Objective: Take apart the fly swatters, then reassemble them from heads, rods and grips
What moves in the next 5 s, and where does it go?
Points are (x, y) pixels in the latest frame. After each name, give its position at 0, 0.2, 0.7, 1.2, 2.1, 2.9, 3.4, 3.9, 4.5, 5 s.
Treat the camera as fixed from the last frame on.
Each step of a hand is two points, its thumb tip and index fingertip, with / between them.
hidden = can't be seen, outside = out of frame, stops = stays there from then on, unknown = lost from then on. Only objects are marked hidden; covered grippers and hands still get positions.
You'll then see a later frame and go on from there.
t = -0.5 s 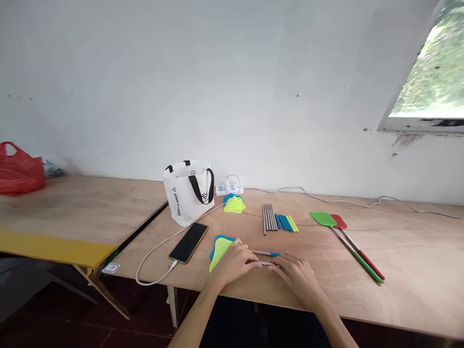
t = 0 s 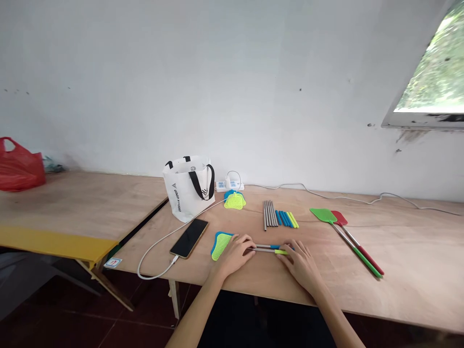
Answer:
lime fly swatter: (250, 248) (253, 246) (253, 246) (252, 244) (252, 243) (252, 244) (251, 244) (257, 251) (301, 217) (329, 231)
blue fly swatter: (254, 246) (256, 242) (257, 238) (257, 236) (257, 236) (257, 236) (256, 236) (260, 245) (304, 218) (336, 230)
left hand: (254, 251)/(258, 251) (247, 246)/(256, 246) (250, 246)/(251, 246) (251, 247)/(252, 238) (247, 244)/(249, 242) (244, 243)/(245, 234) (244, 243)/(245, 234) (252, 252)/(249, 244) (236, 228)/(235, 223) (240, 235)/(241, 230)
right hand: (279, 254)/(278, 252) (282, 251)/(280, 248) (284, 251)/(277, 244) (283, 251)/(278, 243) (283, 252)/(277, 243) (283, 251)/(281, 239) (283, 251)/(281, 239) (281, 252)/(280, 248) (324, 240)/(323, 237) (348, 252)/(341, 241)

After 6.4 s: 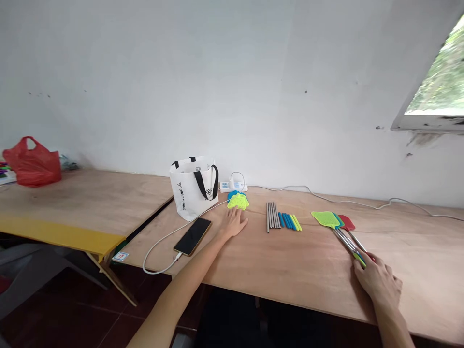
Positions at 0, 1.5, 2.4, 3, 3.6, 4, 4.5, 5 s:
lime swatter head: (239, 201) (234, 232) (231, 233) (233, 228) (228, 234) (230, 236) (225, 235) (225, 235)
lime handle grip: (294, 222) (294, 222) (294, 222) (296, 220) (307, 227) (305, 244) stops
lime handle grip: (297, 222) (297, 222) (297, 222) (299, 220) (310, 227) (308, 244) stops
left hand: (247, 220)/(245, 210) (238, 253)/(250, 253) (228, 245)/(231, 236) (241, 231)/(237, 221) (232, 243)/(237, 225) (232, 247)/(238, 228) (264, 238)/(264, 219) (274, 244)/(272, 232)
right hand: (357, 257)/(357, 250) (323, 251)/(319, 240) (302, 232)/(297, 226) (304, 231)/(298, 224) (309, 234)/(306, 224) (306, 253)/(303, 238) (308, 252)/(305, 242) (308, 251)/(305, 242)

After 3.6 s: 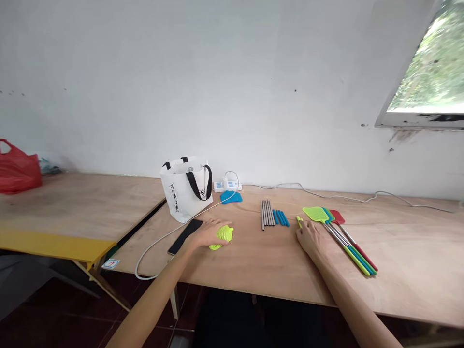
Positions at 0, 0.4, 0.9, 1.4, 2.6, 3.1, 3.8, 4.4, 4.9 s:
lime handle grip: (299, 223) (297, 240) (297, 241) (298, 241) (297, 241) (297, 241) (294, 241) (294, 242) (281, 249)
lime handle grip: (302, 223) (300, 240) stops
silver metal rod: (265, 214) (265, 214) (265, 214) (263, 217) (265, 258) (252, 246) stops
silver metal rod: (262, 216) (262, 216) (262, 216) (261, 219) (263, 261) (248, 249) (249, 251) (241, 251) (243, 252)
left hand: (227, 243)/(232, 225) (227, 247)/(233, 227) (258, 237)/(258, 218) (268, 242)/(266, 230) (266, 262)/(274, 258) (254, 250)/(261, 244) (256, 250)/(260, 247) (254, 249)/(254, 248) (253, 248)/(255, 248)
right hand: (301, 230)/(299, 221) (299, 248)/(296, 235) (301, 247)/(297, 238) (301, 247)/(298, 238) (302, 248)/(295, 237) (301, 248)/(295, 237) (306, 250)/(297, 237) (299, 245)/(298, 244) (289, 250)/(283, 250)

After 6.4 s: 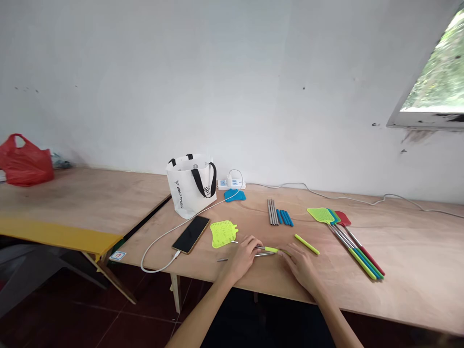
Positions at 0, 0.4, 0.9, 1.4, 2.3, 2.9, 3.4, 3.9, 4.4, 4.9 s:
lime handle grip: (274, 250) (272, 245) (272, 245) (272, 245) (272, 245) (272, 245) (272, 245) (272, 245) (268, 236) (274, 237)
lime handle grip: (307, 245) (307, 245) (301, 251) (288, 253) (291, 252) hidden hidden (294, 251) (289, 253) (284, 254)
silver metal rod: (246, 257) (246, 257) (248, 254) (249, 252) (258, 250) stops
left hand: (259, 248)/(264, 251) (267, 257)/(264, 251) (265, 254)/(265, 256) (264, 250)/(266, 251) (262, 252)/(261, 250) (262, 251)/(260, 253) (264, 253)/(256, 254) (261, 254)/(261, 253) (256, 251)/(256, 251) (256, 249)/(261, 249)
right hand: (281, 252)/(274, 252) (289, 250)/(280, 240) (296, 247)/(290, 244) (283, 255)/(273, 247) (283, 252)/(274, 248) (279, 255)/(271, 250) (279, 255)/(270, 251) (277, 254)/(268, 251) (277, 253)/(268, 246) (278, 254)/(271, 252)

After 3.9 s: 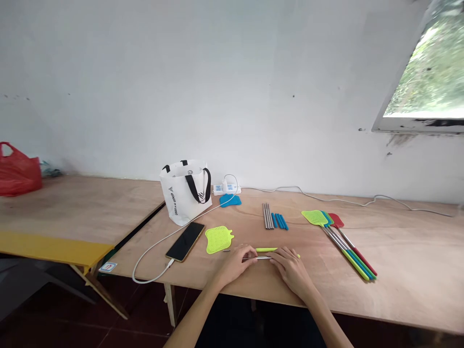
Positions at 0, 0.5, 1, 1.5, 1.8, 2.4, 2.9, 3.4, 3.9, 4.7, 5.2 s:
lime swatter head: (219, 239) (219, 239) (219, 239) (219, 239) (219, 239) (219, 239) (219, 239) (219, 239) (220, 236) (226, 230) (235, 236)
lime handle grip: (268, 249) (264, 240) (269, 241) (275, 245) (276, 246) (276, 247) (276, 245) (278, 244) (279, 249) (287, 250) (298, 259)
lime handle grip: (289, 255) (284, 257) (279, 258) (276, 256) (279, 255) (279, 252) (278, 251) (278, 251) (278, 261) (278, 280) (278, 280)
silver metal rod: (241, 250) (244, 244) (250, 247) (252, 245) (252, 245) (252, 245) (252, 243) (254, 242) (253, 245) (261, 238) (264, 247)
silver metal rod: (257, 258) (256, 255) (254, 256) (253, 252) (254, 253) (253, 250) (253, 248) (253, 248) (250, 252) (249, 271) (249, 271)
left hand: (257, 260)/(257, 258) (251, 256)/(252, 256) (252, 254)/(256, 254) (247, 250)/(255, 249) (250, 253)/(254, 253) (247, 250)/(251, 250) (245, 249)/(249, 246) (247, 249)/(250, 244) (228, 245)/(225, 235) (230, 229)/(222, 222) (236, 228)/(236, 230)
right hand: (273, 259)/(264, 255) (273, 258)/(264, 251) (273, 258)/(267, 257) (275, 257)/(265, 249) (283, 256)/(274, 247) (283, 255)/(281, 252) (286, 256)/(278, 250) (284, 255)/(275, 248) (272, 260)/(266, 254) (284, 253)/(274, 247) (280, 256)/(266, 247)

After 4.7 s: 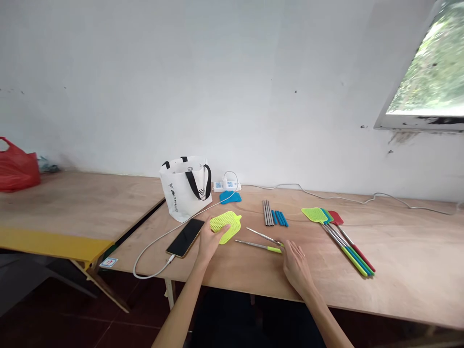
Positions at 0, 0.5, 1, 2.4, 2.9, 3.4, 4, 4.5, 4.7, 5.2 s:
lime swatter head: (226, 226) (235, 233) (243, 238) (253, 244) (252, 244) (252, 243) (253, 243) (257, 248) stops
lime handle grip: (287, 246) (298, 255) (307, 263) (323, 277) (323, 276) (324, 276) (324, 273) (329, 270) (330, 271) (327, 265)
silver metal rod: (261, 235) (264, 244) (273, 247) (285, 256) (284, 255) (286, 255) (288, 256) stops
left hand: (230, 225)/(222, 219) (236, 225)/(236, 226) (245, 231)/(243, 232) (252, 235)/(254, 234) (251, 234)/(252, 234) (251, 234)/(252, 233) (253, 235)/(253, 232) (258, 241)/(259, 239) stops
right hand: (283, 250)/(274, 244) (280, 253)/(266, 244) (281, 255)/(266, 240) (283, 256)/(268, 242) (280, 255)/(268, 242) (275, 252)/(269, 242) (277, 253)/(270, 247) (278, 255)/(274, 260) stops

